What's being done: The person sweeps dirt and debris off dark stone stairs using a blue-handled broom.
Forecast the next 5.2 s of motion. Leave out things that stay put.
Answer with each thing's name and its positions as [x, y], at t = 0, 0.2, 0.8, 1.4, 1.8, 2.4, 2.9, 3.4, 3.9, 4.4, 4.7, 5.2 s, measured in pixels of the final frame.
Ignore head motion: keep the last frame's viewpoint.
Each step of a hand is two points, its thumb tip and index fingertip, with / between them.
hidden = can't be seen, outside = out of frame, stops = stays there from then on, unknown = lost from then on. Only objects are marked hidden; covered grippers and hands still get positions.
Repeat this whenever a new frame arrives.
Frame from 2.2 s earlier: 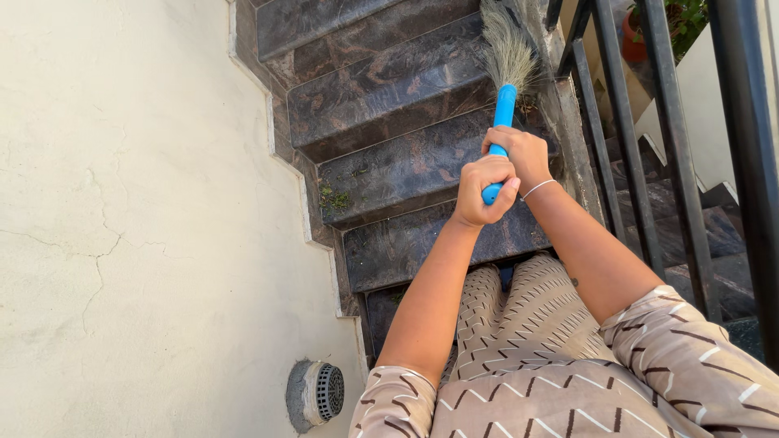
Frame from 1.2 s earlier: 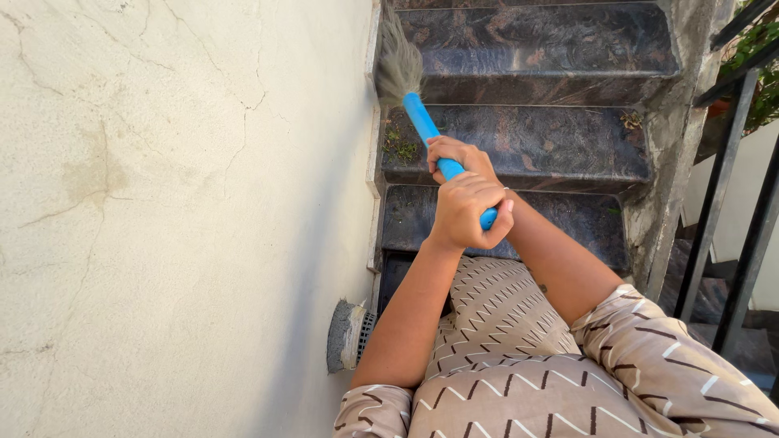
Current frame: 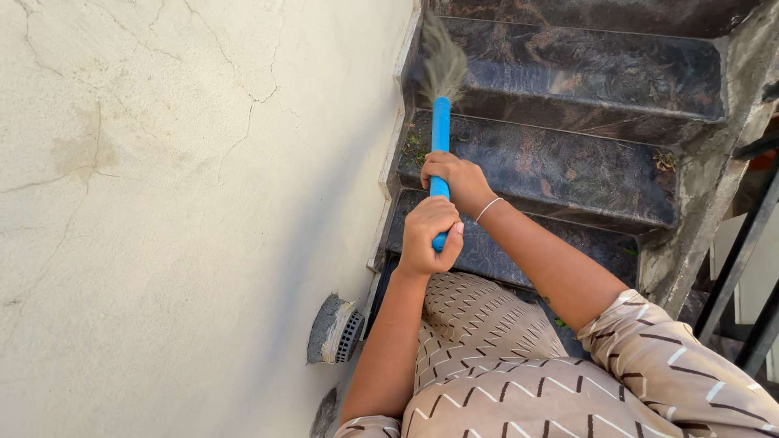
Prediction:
blue-handled grass broom: [441, 122] [474, 125] [654, 146] [542, 130] [623, 137] [622, 137] [486, 127] [603, 147] [474, 142] [450, 116] [529, 122] [687, 123]
left hand: [459, 226]/[455, 228] [468, 232]/[466, 239] [564, 238]/[559, 211] [498, 203]/[503, 195] [614, 217]/[615, 239] [568, 210]/[575, 227] [518, 218]/[525, 235] [460, 192]/[465, 198] [451, 204]/[456, 206] [438, 201]/[435, 190] [476, 203]/[477, 196] [592, 230]/[581, 193]
right hand: [435, 185]/[433, 184] [454, 190]/[452, 189] [588, 193]/[591, 183] [534, 188]/[534, 161] [614, 186]/[579, 177] [570, 178]/[581, 179] [496, 181]/[497, 170] [563, 188]/[581, 179] [507, 171]/[501, 176] [467, 150]/[467, 155] [546, 150]/[533, 153] [654, 164]/[651, 170]

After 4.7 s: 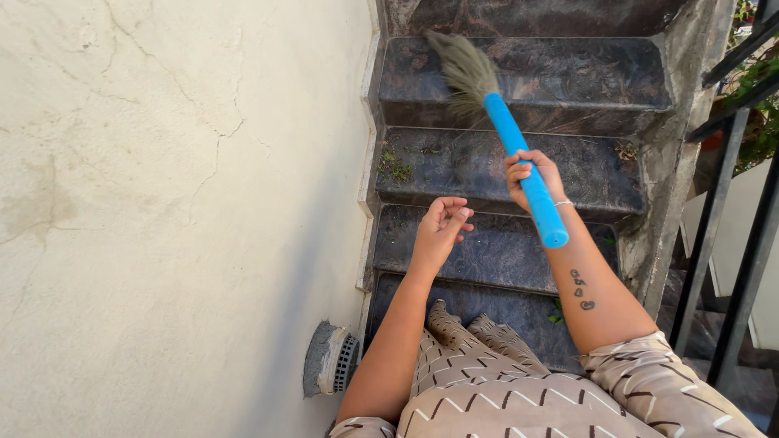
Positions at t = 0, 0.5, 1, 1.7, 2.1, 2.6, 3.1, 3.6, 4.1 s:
blue-handled grass broom: [506, 125] [658, 116] [658, 129] [696, 143] [670, 138] [632, 146] [452, 139] [372, 145] [477, 132]
left hand: [463, 211]/[463, 203] [580, 228]/[565, 192] [721, 283]/[735, 203] [699, 226]/[690, 224] [609, 171]/[606, 174] [577, 215]/[566, 220] [486, 246]/[469, 249] [412, 232]/[399, 239] [477, 236]/[461, 239]
right hand: [526, 152]/[513, 155] [631, 157]/[629, 163] [667, 153]/[661, 161] [647, 159]/[643, 161] [603, 186]/[650, 153] [578, 164]/[597, 135] [452, 185]/[447, 176] [391, 184]/[382, 180] [463, 180]/[457, 176]

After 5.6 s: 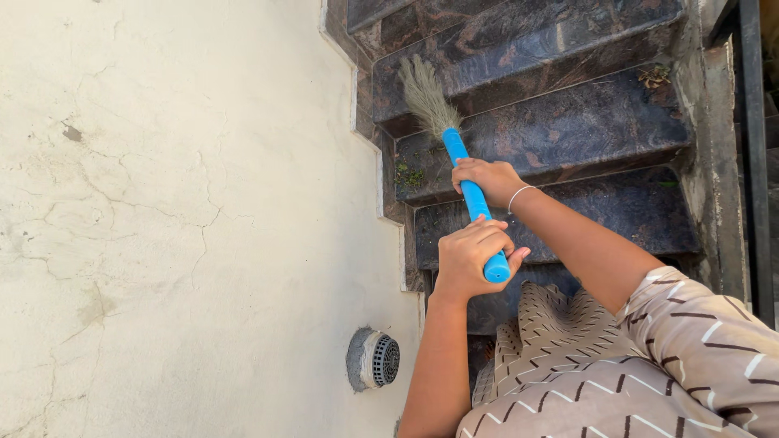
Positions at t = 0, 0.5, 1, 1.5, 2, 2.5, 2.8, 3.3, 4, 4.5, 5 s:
blue-handled grass broom: [456, 148] [571, 122] [489, 142] [345, 165] [340, 190] [394, 148] [383, 138] [435, 115] [445, 107] [394, 161] [362, 164]
left hand: [524, 248]/[504, 252] [575, 263]/[554, 261] [474, 246]/[462, 245] [372, 239]/[364, 246] [420, 237]/[408, 243] [392, 244]/[382, 245] [341, 269]/[336, 235] [360, 249]/[354, 238] [368, 234]/[363, 221] [376, 252]/[372, 239] [392, 260]/[354, 226]
right hand: [473, 190]/[463, 189] [568, 180]/[558, 173] [518, 212]/[511, 168] [430, 227]/[419, 194] [417, 237]/[407, 206] [402, 184]/[414, 174] [382, 187]/[402, 152] [481, 160]/[470, 117] [521, 155]/[493, 113] [442, 191]/[429, 162] [385, 169]/[387, 169]

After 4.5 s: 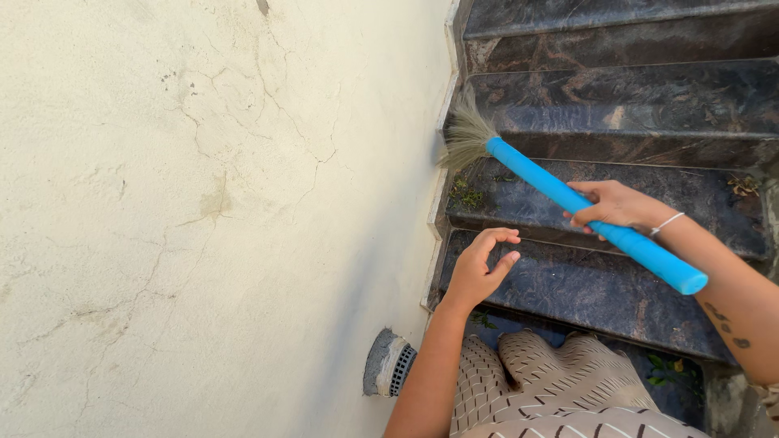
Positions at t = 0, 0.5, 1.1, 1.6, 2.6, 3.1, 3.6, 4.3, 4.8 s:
blue-handled grass broom: [531, 172] [494, 160] [429, 163] [478, 154] outside [647, 166] [643, 179] [663, 204] [480, 178]
left hand: [518, 255]/[516, 239] [559, 271]/[544, 221] [452, 238]/[440, 240] [481, 216]/[464, 235] [765, 300]/[721, 308] [650, 265]/[623, 285] [664, 295]/[632, 305] [593, 274]/[571, 289] [483, 263]/[463, 282]
right hand: [576, 222]/[563, 187] [523, 176]/[514, 176] [427, 206]/[425, 196] [476, 199]/[471, 191] [692, 250]/[701, 240] [580, 213]/[584, 208] [598, 227]/[595, 224] [603, 238]/[601, 232] [475, 219]/[472, 215]

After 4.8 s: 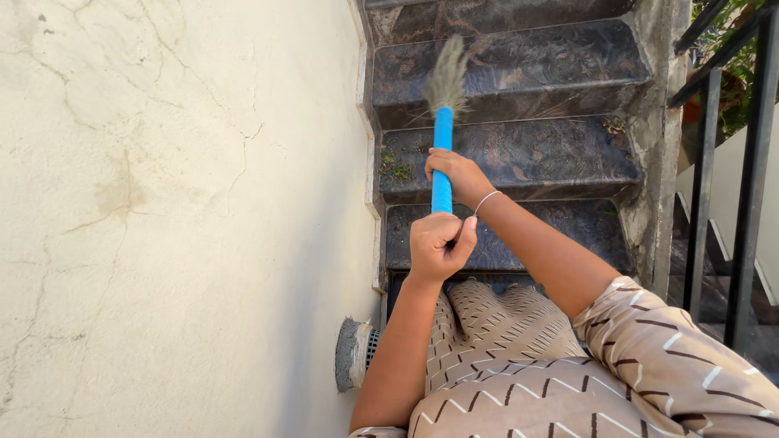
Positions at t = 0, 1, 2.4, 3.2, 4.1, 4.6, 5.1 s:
blue-handled grass broom: [443, 129] [504, 100] [640, 115] [710, 110] [612, 112] [536, 102] [398, 111]
left hand: [472, 217]/[454, 244] [472, 213]/[448, 235] [608, 188]/[592, 167] [672, 177]/[679, 193] [580, 156]/[594, 158] [507, 149]/[510, 152] [396, 163]/[411, 158]
right hand: [439, 179]/[436, 175] [478, 150]/[474, 147] [584, 166]/[582, 162] [694, 165]/[644, 158] [555, 206]/[549, 219] [508, 208]/[514, 227] [475, 167]/[471, 167]

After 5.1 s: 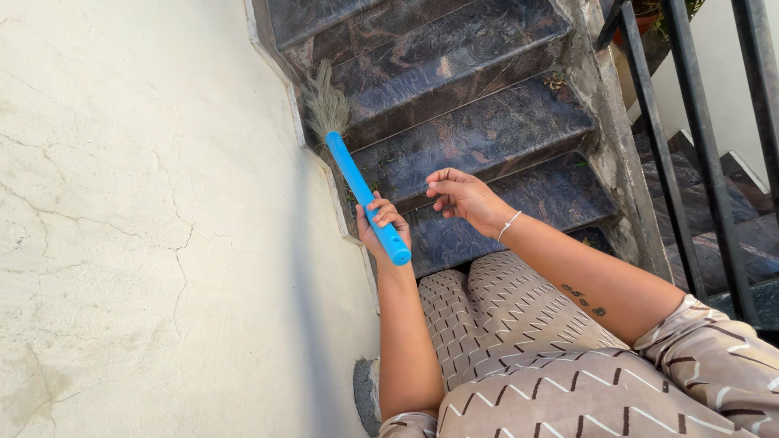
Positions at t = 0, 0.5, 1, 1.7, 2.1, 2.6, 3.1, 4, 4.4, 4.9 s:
blue-handled grass broom: [342, 155] [435, 128] [546, 83] [517, 93] [594, 61] [495, 94] [597, 47] [437, 122] [472, 122] [522, 82]
left hand: [360, 204]/[373, 193] [470, 182]/[439, 173] [486, 149]/[495, 154] [560, 131]/[525, 125] [533, 114]/[544, 117] [483, 141]/[487, 143] [555, 115]/[559, 117] [443, 164]/[448, 163] [492, 160]/[508, 153] [511, 163]/[533, 174]
right hand: [437, 182]/[433, 182] [505, 162]/[501, 157] [570, 127]/[567, 122] [624, 117]/[621, 113] [641, 118]/[639, 115] [671, 109]/[666, 106] [671, 108]/[664, 103] [642, 128]/[637, 123] [561, 142]/[552, 137] [514, 137]/[513, 136]

